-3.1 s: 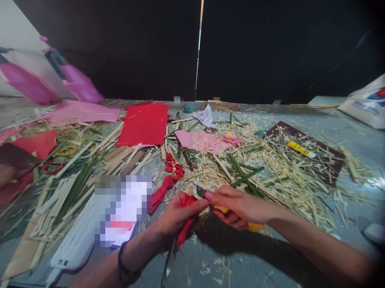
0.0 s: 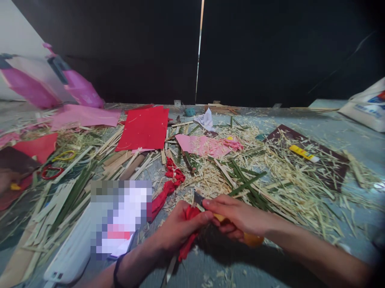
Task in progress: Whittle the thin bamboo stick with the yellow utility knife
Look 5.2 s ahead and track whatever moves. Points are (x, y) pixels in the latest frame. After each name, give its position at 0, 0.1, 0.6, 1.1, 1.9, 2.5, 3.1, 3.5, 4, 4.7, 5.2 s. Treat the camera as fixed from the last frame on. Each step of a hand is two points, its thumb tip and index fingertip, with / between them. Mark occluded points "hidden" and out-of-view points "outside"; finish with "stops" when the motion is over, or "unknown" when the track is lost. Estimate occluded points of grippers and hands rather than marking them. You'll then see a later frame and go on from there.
yellow utility knife: (227, 221) (226, 218) (221, 221) (218, 221) (227, 227) (221, 221) (226, 226) (222, 220) (229, 225) (228, 213) (232, 216)
thin bamboo stick: (185, 233) (184, 233) (185, 234) (186, 233) (187, 234) (187, 234) (186, 233) (186, 234) (185, 235) (185, 225) (187, 227)
red cloth scrap: (189, 230) (189, 230) (191, 232) (193, 230) (191, 237) (193, 234) (191, 232) (192, 233) (190, 234) (192, 224) (192, 219)
left hand: (210, 211)/(197, 233) (208, 208)/(197, 231) (206, 204)/(204, 229) (202, 200)/(200, 222) (211, 217)/(214, 233) (208, 205)/(207, 230) (212, 211)/(208, 233) (210, 205)/(204, 231) (214, 211)/(195, 235) (209, 198)/(194, 224) (213, 213)/(190, 230)
right hand: (200, 201)/(213, 218) (200, 196)/(212, 216) (199, 194)/(209, 216) (199, 190)/(206, 212) (199, 209)/(217, 231) (197, 197)/(207, 216) (200, 202)/(212, 221) (199, 197)/(208, 216) (200, 202)/(216, 224) (204, 190)/(214, 210) (203, 199)/(222, 219)

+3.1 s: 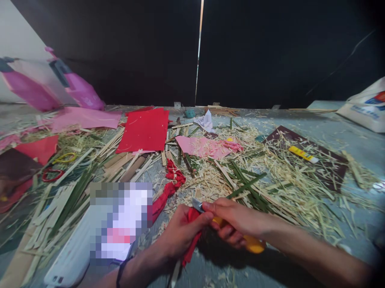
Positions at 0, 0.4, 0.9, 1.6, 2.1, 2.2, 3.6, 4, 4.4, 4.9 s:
yellow utility knife: (227, 227) (223, 222) (230, 226) (229, 214) (233, 218) (232, 219) (236, 217) (234, 229) (231, 225) (273, 176)
thin bamboo stick: (187, 235) (187, 236) (187, 236) (186, 227) (188, 228) (187, 230) (185, 224) (186, 227) (184, 227) (181, 222)
red cloth scrap: (192, 234) (193, 234) (191, 236) (193, 225) (193, 221) (193, 221) (190, 220) (192, 223) (190, 217) (185, 226)
left hand: (213, 213)/(209, 234) (210, 206)/(205, 233) (214, 212)/(196, 237) (210, 200)/(195, 226) (213, 214)/(191, 232) (214, 215)/(192, 233) (205, 207)/(190, 230) (213, 220)/(192, 233) (210, 211)/(189, 227) (205, 205)/(187, 228)
right hand: (200, 203)/(213, 223) (200, 198)/(209, 217) (201, 204)/(217, 226) (204, 192)/(215, 212) (204, 200)/(223, 220) (203, 205)/(221, 223) (208, 194)/(227, 218) (202, 208)/(222, 231) (202, 203)/(214, 226) (251, 149)/(264, 171)

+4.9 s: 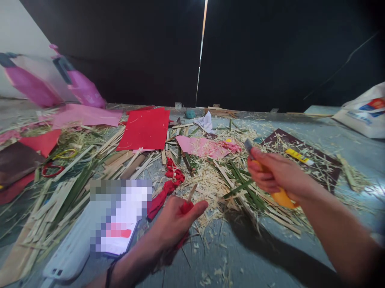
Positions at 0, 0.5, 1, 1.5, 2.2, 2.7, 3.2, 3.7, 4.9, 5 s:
yellow utility knife: (269, 175) (232, 197) (235, 188) (245, 196) (232, 210) (233, 215) (228, 219) (231, 220) (228, 228) (226, 225)
thin bamboo stick: (180, 218) (187, 231) (190, 222) (190, 216) (188, 216) (192, 225) (189, 220) (191, 224) (192, 221) (192, 219)
red cloth scrap: (184, 222) (188, 238) (187, 237) (190, 230) (189, 223) (189, 238) (190, 227) (189, 238) (194, 225) (193, 222)
left hand: (203, 202)/(186, 224) (209, 221)/(194, 244) (209, 214)/(193, 237) (209, 209)/(191, 231) (209, 207)/(190, 230) (210, 222)/(193, 244) (210, 209)/(199, 233) (210, 216)/(198, 240) (221, 227)/(207, 242) (218, 220)/(202, 239)
right hand: (250, 149)/(261, 170) (207, 196)/(213, 199) (210, 188)/(212, 191) (222, 181)/(230, 198) (214, 180)/(229, 199) (211, 201)/(230, 223) (207, 194)/(223, 213) (209, 206)/(229, 227) (200, 219)/(220, 236) (199, 213)/(216, 232)

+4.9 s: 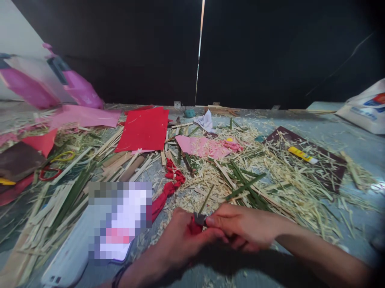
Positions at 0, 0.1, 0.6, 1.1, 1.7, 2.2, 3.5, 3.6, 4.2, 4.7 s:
yellow utility knife: (230, 232) (228, 229) (233, 195) (241, 187) (230, 227) (234, 230) (235, 233) (234, 232) (233, 231) (279, 176)
thin bamboo stick: (193, 225) (192, 222) (193, 226) (197, 222) (190, 220) (192, 212) (195, 220) (195, 218) stops
red cloth scrap: (194, 228) (193, 225) (190, 243) (192, 245) (191, 225) (190, 220) (194, 228) (193, 225) (193, 225) (193, 238)
left hand: (223, 230)/(208, 246) (220, 223)/(203, 243) (211, 219)/(197, 247) (214, 223)/(196, 249) (215, 214)/(207, 232) (214, 223)/(196, 231) (219, 233)/(208, 243) (216, 229)/(205, 239) (214, 217)/(195, 239) (201, 204)/(194, 231)
right hand: (201, 223)/(222, 241) (200, 216)/(218, 235) (211, 188)/(212, 187) (217, 179)/(218, 180) (207, 211)/(220, 228) (205, 218)/(223, 234) (206, 224)/(224, 242) (206, 221)/(223, 240) (207, 211)/(221, 235) (256, 150)/(262, 173)

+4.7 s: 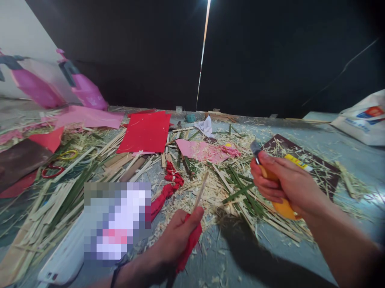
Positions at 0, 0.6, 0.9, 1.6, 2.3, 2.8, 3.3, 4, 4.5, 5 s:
yellow utility knife: (272, 181) (235, 219) (226, 223) (234, 218) (225, 223) (253, 181) (227, 222) (238, 210) (230, 232) (235, 225)
red cloth scrap: (190, 239) (186, 237) (185, 229) (187, 225) (187, 219) (187, 217) (189, 221) (184, 235) (182, 247) (184, 246)
left hand: (199, 206)/(191, 233) (199, 207)/(193, 231) (204, 214)/(194, 238) (201, 216)/(200, 234) (207, 218)/(191, 230) (206, 212)/(183, 231) (207, 218)/(195, 232) (201, 211)/(189, 231) (209, 227)/(203, 247) (209, 226)/(191, 245)
right hand: (251, 155)/(257, 178) (212, 202)/(223, 227) (205, 207)/(217, 231) (208, 199)/(219, 223) (202, 207)/(216, 229) (236, 160)/(241, 180) (203, 209)/(217, 230) (218, 193)/(227, 218) (208, 217)/(224, 244) (210, 204)/(226, 227)

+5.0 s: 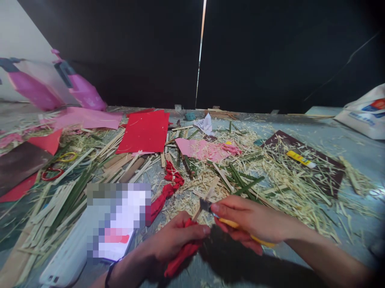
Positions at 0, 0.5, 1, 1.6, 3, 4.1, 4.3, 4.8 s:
yellow utility knife: (236, 226) (245, 209) (246, 207) (299, 157) (222, 206) (256, 177) (256, 177) (244, 184)
thin bamboo stick: (194, 220) (195, 221) (192, 217) (194, 224) hidden (202, 213) (205, 229) (200, 225)
red cloth scrap: (184, 248) (185, 248) (188, 231) (190, 232) hidden (206, 215) (217, 227) (207, 240)
left hand: (210, 227)/(192, 247) (208, 225)/(190, 247) (203, 215)/(192, 232) (202, 219)/(195, 237) unknown
right hand: (210, 205)/(227, 228) (222, 190)/(234, 212) (226, 190)/(240, 212) (279, 132)/(278, 150) (199, 210)/(203, 210) (228, 174)/(236, 176) (228, 173)/(236, 177) (219, 182)/(225, 188)

